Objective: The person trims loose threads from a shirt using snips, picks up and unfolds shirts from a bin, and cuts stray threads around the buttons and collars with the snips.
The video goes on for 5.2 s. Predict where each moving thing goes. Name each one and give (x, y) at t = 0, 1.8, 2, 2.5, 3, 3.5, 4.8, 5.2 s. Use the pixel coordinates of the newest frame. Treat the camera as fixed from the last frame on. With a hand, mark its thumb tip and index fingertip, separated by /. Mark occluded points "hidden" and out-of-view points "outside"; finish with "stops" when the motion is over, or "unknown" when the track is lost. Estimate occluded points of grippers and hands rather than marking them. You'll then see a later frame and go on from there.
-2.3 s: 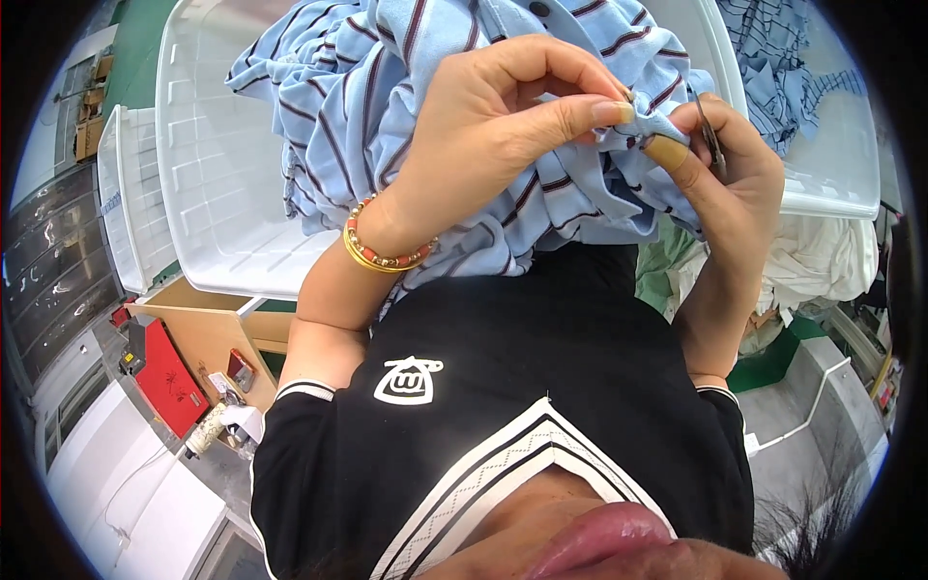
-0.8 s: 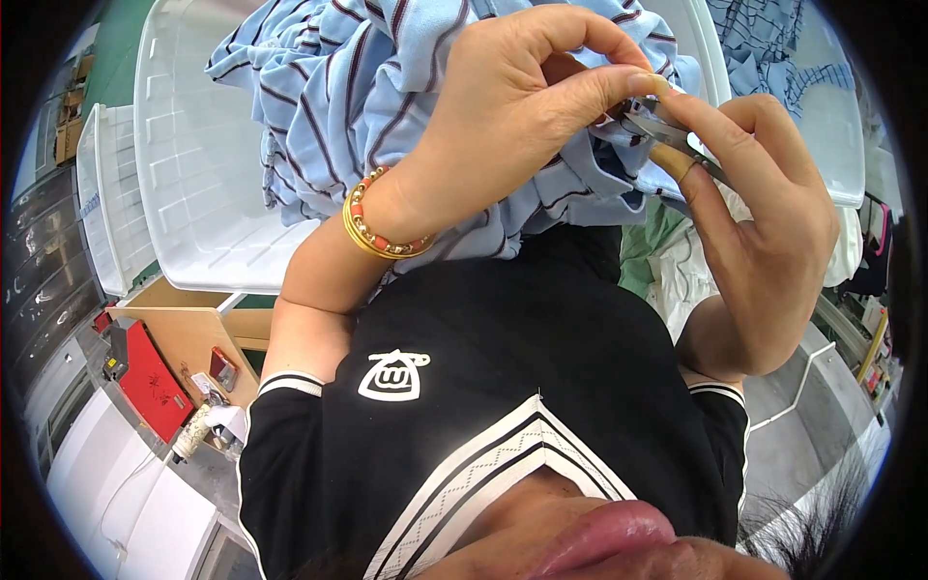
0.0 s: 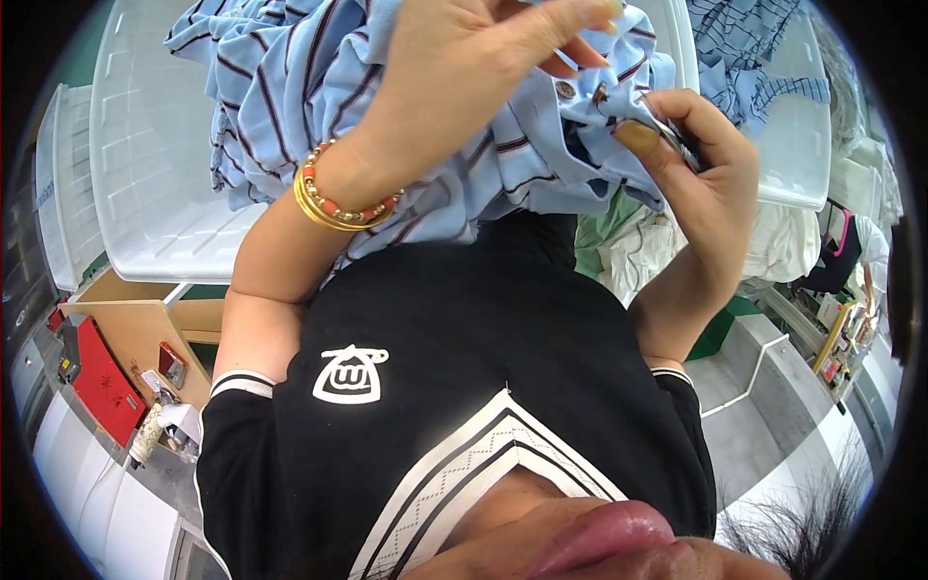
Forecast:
metal thread snips: (679, 141) (706, 125) (702, 125) (693, 125) (676, 116) (728, 147) (707, 131) (694, 139)
left hand: outside/(592, 9) (624, 99)/(643, 67) (631, 114)/(652, 85) (625, 111)/(637, 81) (629, 114)/(638, 85) (628, 107)/(642, 75) (620, 103)/(624, 88) (625, 110)/(637, 87)
right hand: (631, 138)/(640, 109) (684, 125)/(706, 73) (691, 134)/(706, 81) (691, 137)/(692, 84) (688, 132)/(683, 88) (663, 129)/(709, 88) (668, 120)/(686, 86) (667, 140)/(680, 92)

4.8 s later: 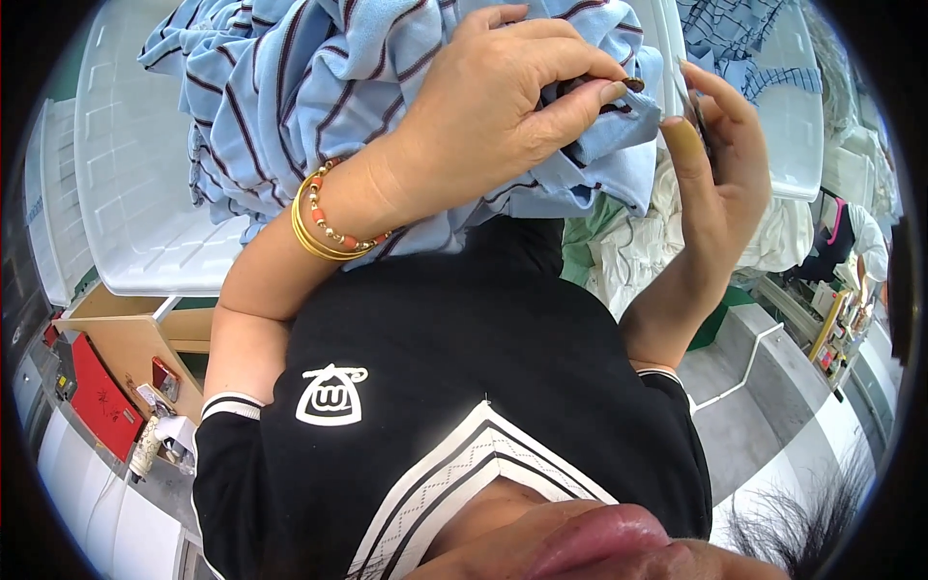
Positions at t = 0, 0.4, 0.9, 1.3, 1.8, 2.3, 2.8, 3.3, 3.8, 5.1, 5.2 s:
metal thread snips: (702, 128) (688, 137) (688, 136) (681, 126) (677, 126) (665, 116) (726, 120) (837, 241) (813, 165) (651, 233) (649, 208)
light blue striped shirt: (413, 116) (411, 120) (407, 112) (401, 116) (407, 116) (408, 114) (430, 135) (479, 103) (459, 91) (422, 184) (422, 180)
left hand: (608, 100)/(612, 84) (614, 108)/(627, 83) (615, 105)/(612, 88) (610, 84)/(611, 70) (600, 67)/(588, 56) (611, 59)/(600, 50) (577, 46)/(597, 29) outside outside (509, 107)/(518, 98) (505, 104)/(514, 90)
right hand: (660, 117)/(679, 81) (659, 137)/(673, 87) (661, 138)/(662, 88) (663, 134)/(664, 81) (662, 132)/(666, 80) (678, 131)/(657, 77) (664, 141)/(679, 95) (789, 178)/(814, 182) (777, 129)/(787, 123) (581, 231)/(615, 189) (599, 213)/(636, 150)

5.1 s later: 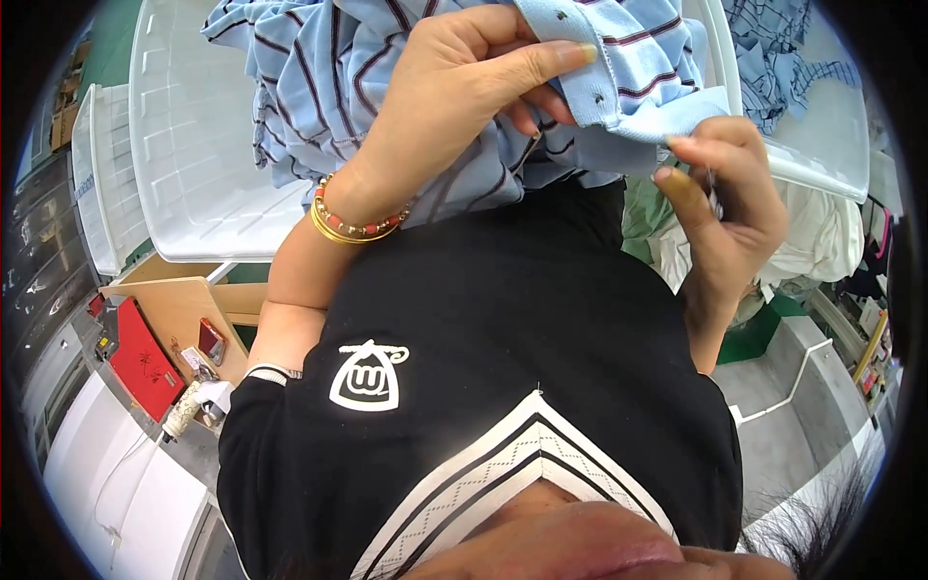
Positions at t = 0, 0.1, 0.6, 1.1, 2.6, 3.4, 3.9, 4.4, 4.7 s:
metal thread snips: (706, 184) (703, 159) (669, 125) (656, 118) (630, 66) (609, 41) (580, 29) (562, 65) (583, 12)
light blue striped shirt: (486, 130) (486, 130) (488, 132) (472, 141) (425, 105) (402, 91) (402, 99) (406, 76) (395, 70)
left hand: (564, 61)/(573, 57) (561, 58)/(569, 50) (565, 61)/(575, 52) (576, 48)/(581, 62) (581, 87)/(594, 61) (514, 39)/(531, 15) (524, 60)/(540, 18) (447, 11)/outside outside
right hand: (640, 185)/(669, 136) (656, 165)/(685, 101) (646, 149)/(641, 83) (653, 142)/(639, 85) (625, 89)/(614, 38) (591, 66)/(568, 3) (570, 54)/outside (563, 85)/(534, 36) (558, 43)/outside

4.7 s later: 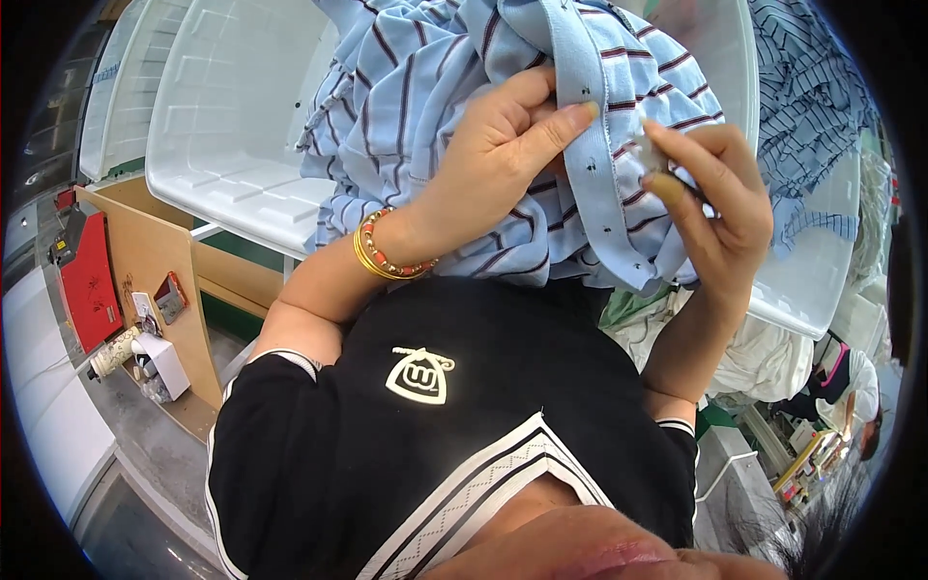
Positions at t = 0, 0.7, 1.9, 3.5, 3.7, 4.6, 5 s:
metal thread snips: (673, 174) (623, 118) (547, 230) (637, 87) (640, 86) hidden hidden
light blue striped shirt: (508, 145) (504, 163) (517, 145) (514, 161) (515, 159) (634, 184) (616, 270)
left hand: (584, 108)/(607, 93) (585, 122)/(603, 107) (583, 66)/(553, 38) (579, 73)/(576, 54) (578, 73)/(577, 53) (427, 78)/(418, 90) (424, 174)/(424, 200)
right hand: (639, 183)/(642, 131) (620, 135)/(621, 92) (546, 250)/(523, 212) (620, 95)/(626, 58) (624, 95)/(627, 60) unknown

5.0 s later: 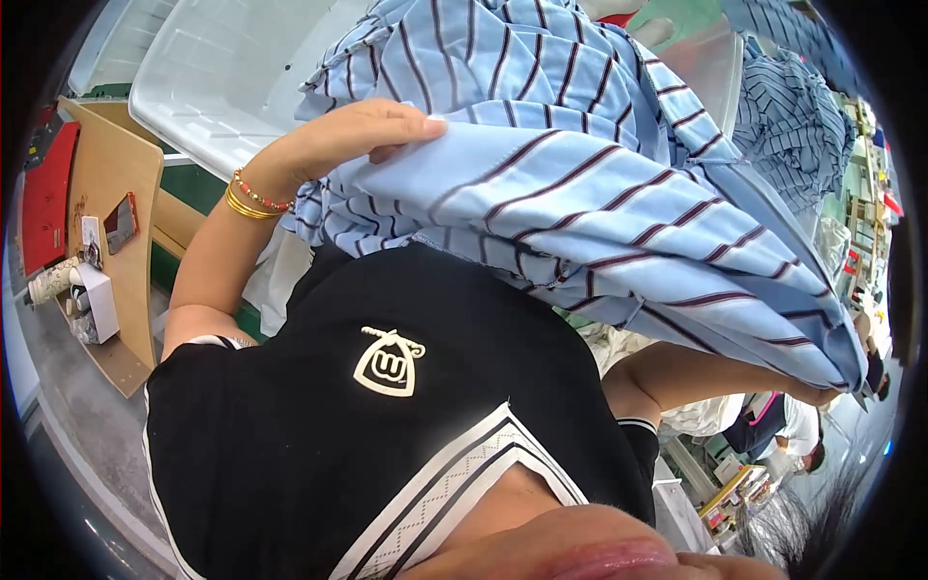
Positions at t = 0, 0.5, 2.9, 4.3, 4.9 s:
metal thread snips: hidden hidden (794, 239) (477, 158) (490, 173)
light blue striped shirt: (609, 225) (622, 213) (626, 123) outside hidden
light blue striped shirt: hidden hidden hidden (598, 161) (557, 123)
left hand: (433, 127)/(420, 156) (422, 76)/(469, 77) (619, 39)/(643, 39) unknown
right hand: (860, 338)/(865, 280) (847, 370)/(856, 336) (771, 199)/(773, 191) (491, 161)/(503, 145) (490, 160)/(514, 157)

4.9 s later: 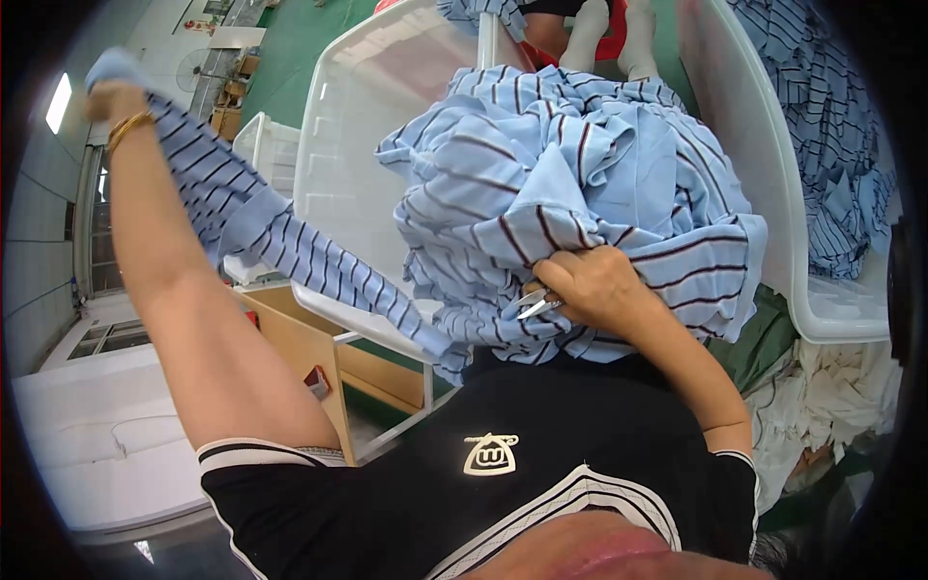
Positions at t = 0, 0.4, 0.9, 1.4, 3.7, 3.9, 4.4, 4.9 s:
metal thread snips: (541, 302) (549, 294) (548, 305) (548, 302) (555, 298) (645, 284) (602, 217) (886, 285)
light blue striped shirt: (246, 217) (497, 35) (545, 60) (550, 36) (496, 45) hidden hidden hidden
light blue striped shirt: (580, 225) (593, 218) (589, 220) (600, 218) (590, 214) (577, 244) (541, 259) (561, 257)
left hand: (101, 74)/(101, 66) outside (487, 67)/(493, 33) (481, 15)/(479, 12) unknown
right hand: (539, 290)/(554, 279) (541, 292)/(549, 281) (547, 291)/(555, 281) (545, 287)/(556, 277) (570, 288)/(557, 278) (626, 274)/(618, 251) (576, 229)/(583, 200) (839, 219)/(845, 190)

